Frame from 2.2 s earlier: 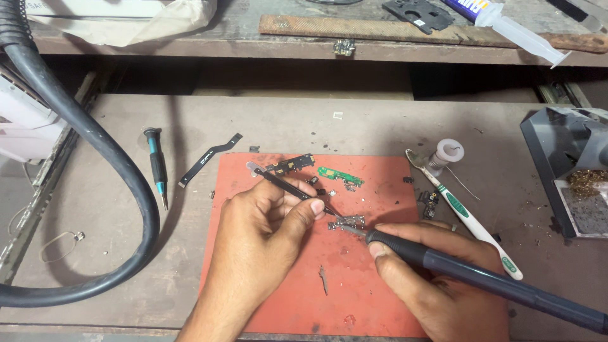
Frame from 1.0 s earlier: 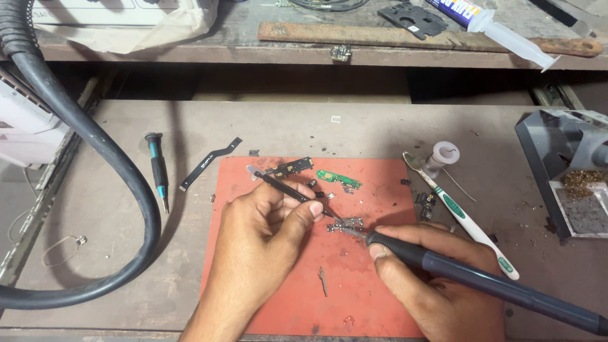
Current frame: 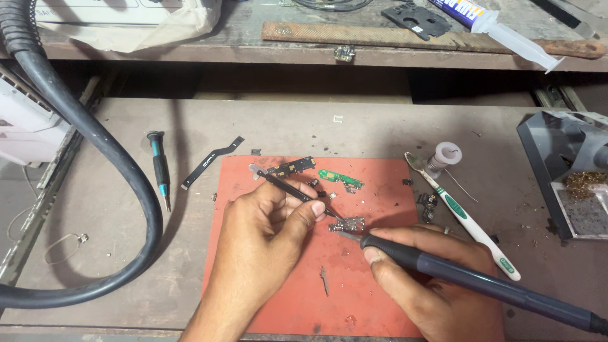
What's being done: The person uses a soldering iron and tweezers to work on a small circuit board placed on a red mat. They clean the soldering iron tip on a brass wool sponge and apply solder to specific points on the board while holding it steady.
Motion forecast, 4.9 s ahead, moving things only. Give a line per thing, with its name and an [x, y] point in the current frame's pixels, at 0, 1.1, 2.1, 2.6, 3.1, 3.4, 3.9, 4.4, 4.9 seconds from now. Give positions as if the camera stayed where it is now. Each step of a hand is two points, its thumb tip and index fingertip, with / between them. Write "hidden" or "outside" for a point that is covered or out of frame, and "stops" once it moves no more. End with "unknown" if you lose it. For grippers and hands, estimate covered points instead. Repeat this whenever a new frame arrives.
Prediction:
dark blue soldering iron: [470, 279] [471, 281] [484, 277] stops
right hand: [376, 260]/[377, 242] [375, 261]/[374, 240] [394, 257]/[397, 241] [393, 260]/[398, 244] [394, 260]/[398, 243] [393, 260]/[397, 242] [394, 260]/[394, 244] [395, 251]/[396, 238] [397, 255]/[397, 242]

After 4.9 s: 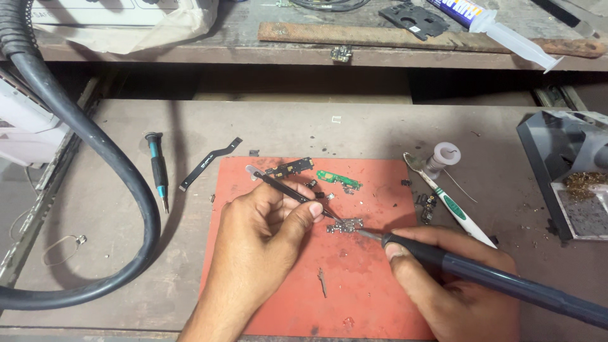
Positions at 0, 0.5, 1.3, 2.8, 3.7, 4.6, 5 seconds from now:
dark blue soldering iron: [485, 276] [485, 276] [488, 274] [501, 275] [498, 275] stops
black tweezers: [295, 194] [293, 194] [296, 195] [295, 183] [290, 205] stops
tiny silver component: [331, 196] [331, 196] [331, 196] [336, 194] [341, 225] stops
left hand: [313, 209]/[311, 204] [314, 208]/[312, 205] [315, 209]/[313, 207] [320, 193]/[318, 180] [315, 217]/[315, 204] [314, 225]/[314, 213] [313, 222]/[313, 210]
right hand: [397, 255]/[396, 242] [396, 254]/[395, 241] [401, 250]/[400, 240] [401, 242]/[400, 231] [400, 245]/[399, 234] stops

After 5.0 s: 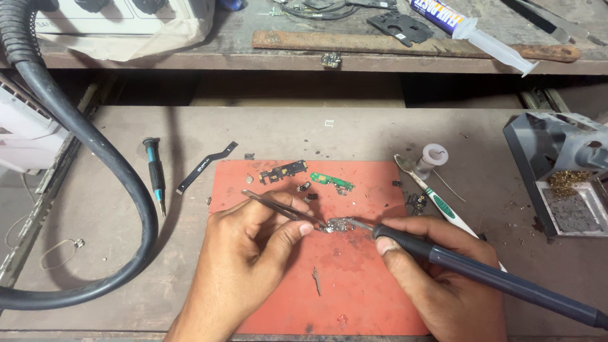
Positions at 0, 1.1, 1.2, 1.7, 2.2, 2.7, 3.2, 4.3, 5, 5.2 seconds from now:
dark blue soldering iron: [477, 272] [475, 274] [473, 275] [468, 280] [466, 282] [477, 276] [469, 265] stops
right hand: [385, 246]/[385, 232] [387, 251]/[385, 238] [383, 249]/[385, 235] [375, 259]/[376, 244] [373, 263]/[375, 243] [387, 252]/[383, 230] [374, 245]/[379, 236] [372, 237]/[374, 236] stops

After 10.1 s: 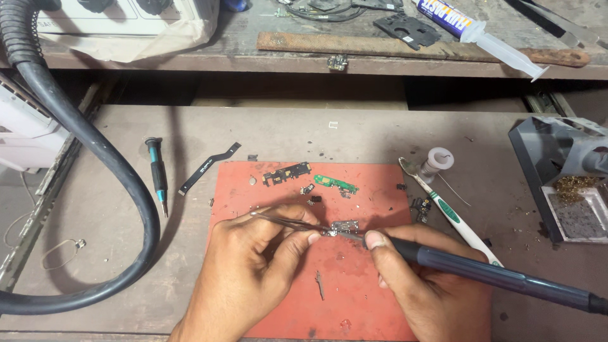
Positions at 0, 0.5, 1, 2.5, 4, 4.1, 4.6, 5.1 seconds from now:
right hand: [375, 240]/[374, 246] [375, 240]/[375, 243] [374, 241]/[375, 245] [375, 237]/[378, 258] [375, 240]/[379, 261] [372, 236]/[379, 252] [371, 236]/[378, 251] [375, 242]/[375, 248]

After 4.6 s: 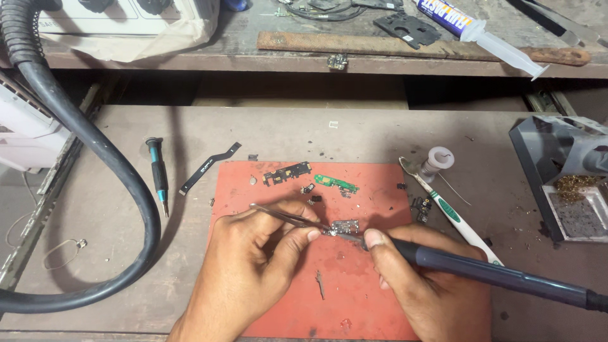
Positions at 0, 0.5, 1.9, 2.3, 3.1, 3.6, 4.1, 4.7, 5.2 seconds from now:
dark blue soldering iron: [470, 269] [470, 269] [472, 268] [471, 267] [475, 267] [476, 266] [478, 266] stops
black tweezers: [290, 218] [289, 218] [290, 225] [290, 221] [290, 225] [288, 220] [286, 218] [276, 212] [284, 217]

